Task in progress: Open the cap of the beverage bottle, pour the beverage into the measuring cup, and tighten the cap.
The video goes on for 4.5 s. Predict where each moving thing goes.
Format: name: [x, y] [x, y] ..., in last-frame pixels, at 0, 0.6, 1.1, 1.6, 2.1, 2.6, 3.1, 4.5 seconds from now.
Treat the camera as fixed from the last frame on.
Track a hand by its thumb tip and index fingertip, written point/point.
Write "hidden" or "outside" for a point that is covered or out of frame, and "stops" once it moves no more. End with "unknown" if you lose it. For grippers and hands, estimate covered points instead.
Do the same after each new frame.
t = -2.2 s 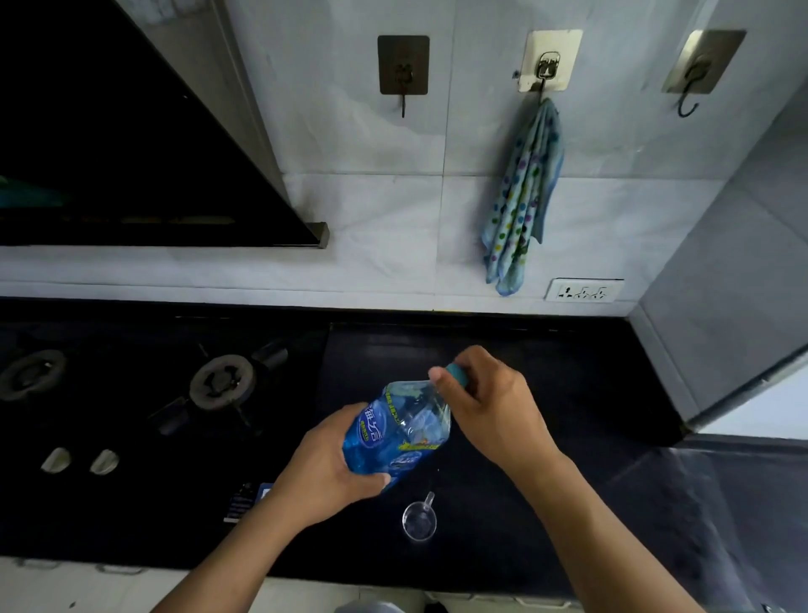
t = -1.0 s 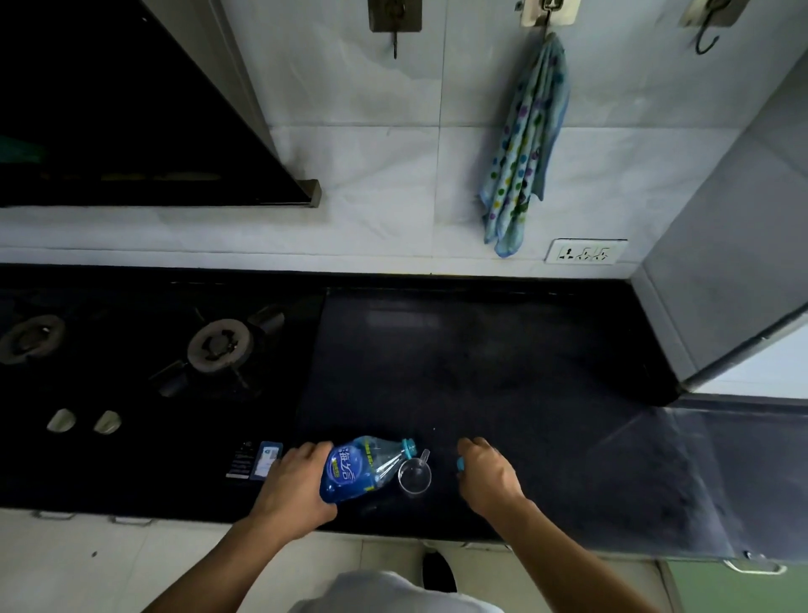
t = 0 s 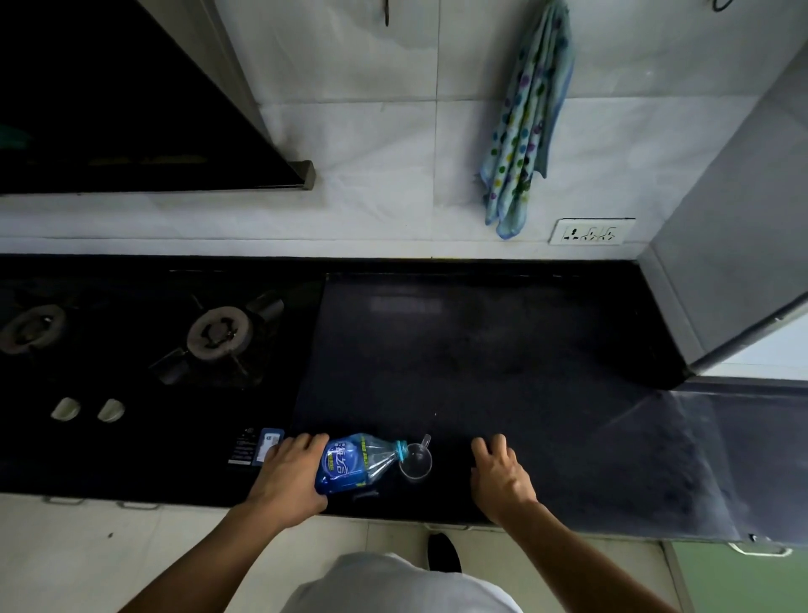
right hand: [473, 466]/[475, 445] [474, 463]/[477, 444] [477, 483]/[487, 460] [478, 471]/[484, 449] [477, 472]/[483, 449] [478, 469]/[483, 440] stops

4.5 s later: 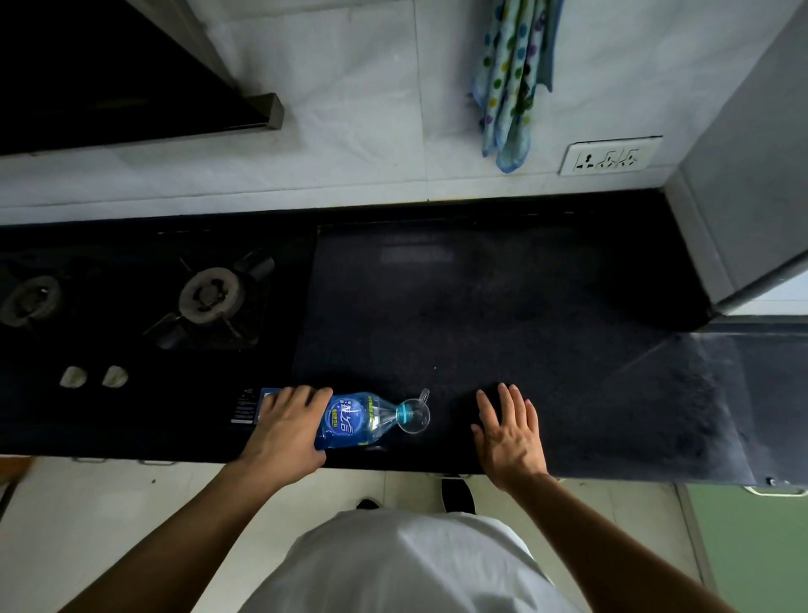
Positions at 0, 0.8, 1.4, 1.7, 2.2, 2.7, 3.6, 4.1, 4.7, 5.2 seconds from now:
blue-labelled plastic beverage bottle: [352, 420] [352, 420] [357, 420] [366, 397] [340, 377] [311, 375] [297, 397] [294, 376] [283, 347] [123, 448]
light blue bottle cap: hidden hidden hidden [438, 363] [395, 350] [367, 343] hidden hidden [308, 249] [71, 351]
left hand: [324, 444]/[329, 382] [324, 450]/[328, 386] [340, 460]/[335, 416] [349, 441]/[345, 387] [322, 421]/[319, 359] [299, 417]/[293, 366] [275, 436]/[298, 368] [267, 425]/[285, 360] [277, 399]/[262, 335] [154, 493]/[95, 454]
right hand: [477, 422]/[485, 394] [477, 423]/[486, 397] [477, 426]/[480, 416] [432, 371]/[434, 359] [394, 355]/[388, 343] [362, 331]/[388, 351] [360, 325]/[387, 372] [341, 315]/[374, 367] [333, 330]/[311, 343] [101, 448]/[119, 448]

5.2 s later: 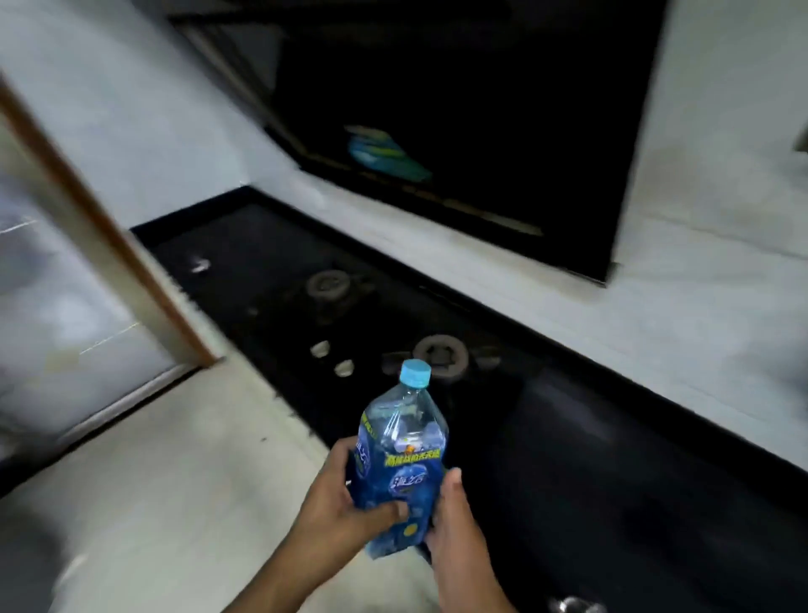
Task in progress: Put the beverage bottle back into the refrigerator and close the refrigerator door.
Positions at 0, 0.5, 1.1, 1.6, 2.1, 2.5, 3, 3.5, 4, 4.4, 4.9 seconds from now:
blue-labelled plastic beverage bottle: [400, 464] outside outside outside hidden hidden hidden hidden hidden hidden outside
light blue bottle cap: [415, 373] outside outside hidden hidden hidden hidden hidden hidden hidden outside
left hand: [402, 518]/[381, 453] outside outside outside unknown
right hand: [436, 474]/[397, 461] outside outside outside unknown

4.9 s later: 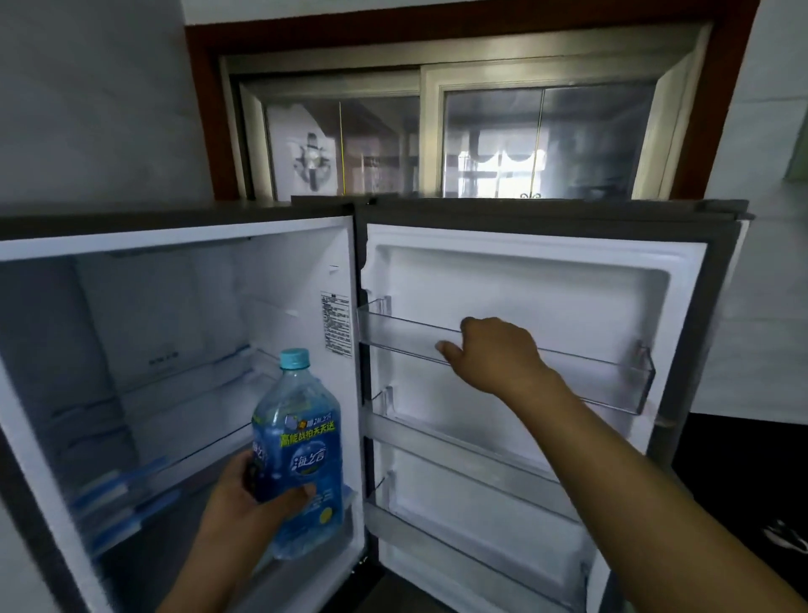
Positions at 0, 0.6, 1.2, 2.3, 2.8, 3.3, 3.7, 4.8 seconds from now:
blue-labelled plastic beverage bottle: [299, 459] [251, 365] [265, 345] [354, 338] [354, 338] hidden hidden hidden
light blue bottle cap: [294, 359] [252, 307] [259, 299] [356, 294] [356, 294] hidden hidden hidden
dark grey refrigerator door: [524, 411] [513, 372] [501, 363] [512, 392] [566, 409] [318, 412] [225, 400] [214, 446]
left hand: [310, 499]/[287, 460] [266, 387]/[239, 372] [278, 366]/[255, 352] [535, 376]/[496, 381] [449, 388]/[419, 421] [164, 347]/[56, 247] outside outside/[375, 565]
right hand: [440, 338]/[469, 339] [410, 322]/[437, 323] [411, 322]/[439, 326] [683, 314]/[681, 310] [593, 429]/[617, 334] [186, 510]/[200, 372] [39, 450]/[8, 372] outside

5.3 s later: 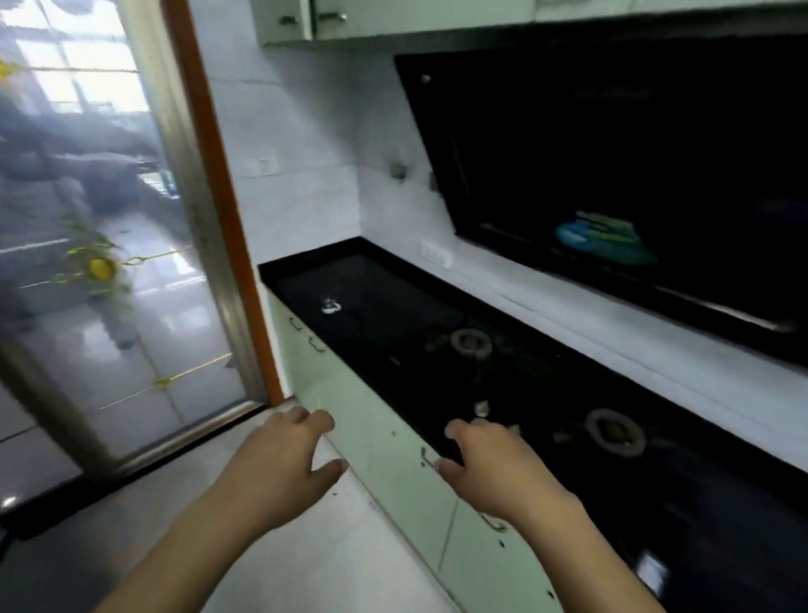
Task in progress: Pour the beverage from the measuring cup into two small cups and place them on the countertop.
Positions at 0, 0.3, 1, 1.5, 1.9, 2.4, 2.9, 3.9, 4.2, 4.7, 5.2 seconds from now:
small clear glass cup with handle: hidden outside outside outside outside outside outside [469, 396] [413, 356] [354, 324] [337, 311]
left hand: [352, 454]/[339, 417] [534, 445]/[524, 415] outside outside outside outside outside [447, 378]/[471, 409] [399, 341]/[416, 361] [344, 311]/[354, 328] [332, 298]/[340, 314]
right hand: [435, 456]/[449, 435] [619, 481]/[628, 466] outside outside outside outside outside [469, 411]/[471, 394] [411, 365]/[413, 354] [351, 330]/[356, 320] [332, 314]/[341, 308]

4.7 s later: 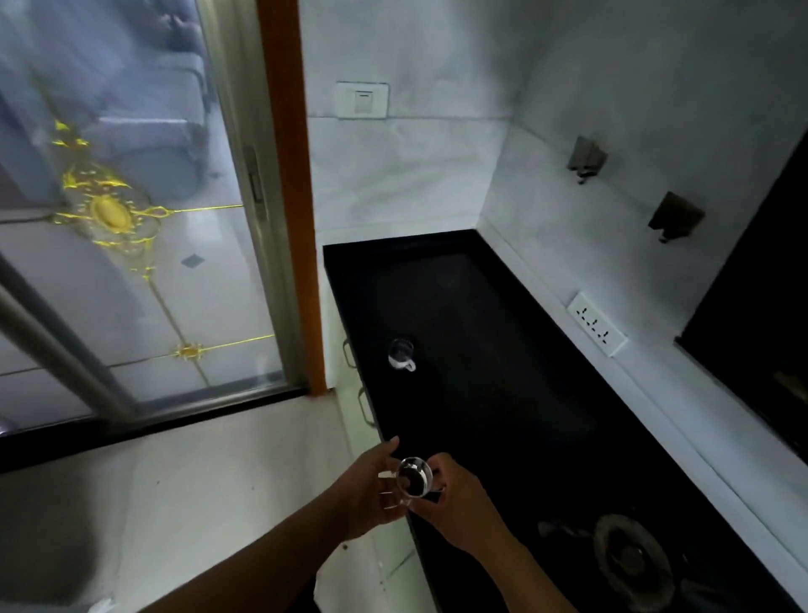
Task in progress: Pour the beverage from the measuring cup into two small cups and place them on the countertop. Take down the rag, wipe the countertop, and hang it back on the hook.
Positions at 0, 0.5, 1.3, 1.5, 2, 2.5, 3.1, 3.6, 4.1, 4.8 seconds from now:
small clear glass cup with handle: [414, 478] [397, 396] [409, 383] [407, 383] [407, 383] [407, 383] hidden hidden hidden hidden
left hand: [403, 445]/[412, 472] [395, 370]/[401, 393] [403, 359]/[404, 376] [394, 362]/[393, 374] [476, 410]/[477, 386] outside/[624, 562] unknown
right hand: [405, 502]/[419, 477] [386, 406]/[403, 396] [406, 393]/[415, 381] [410, 395]/[427, 376] [486, 472]/[513, 463] outside unknown

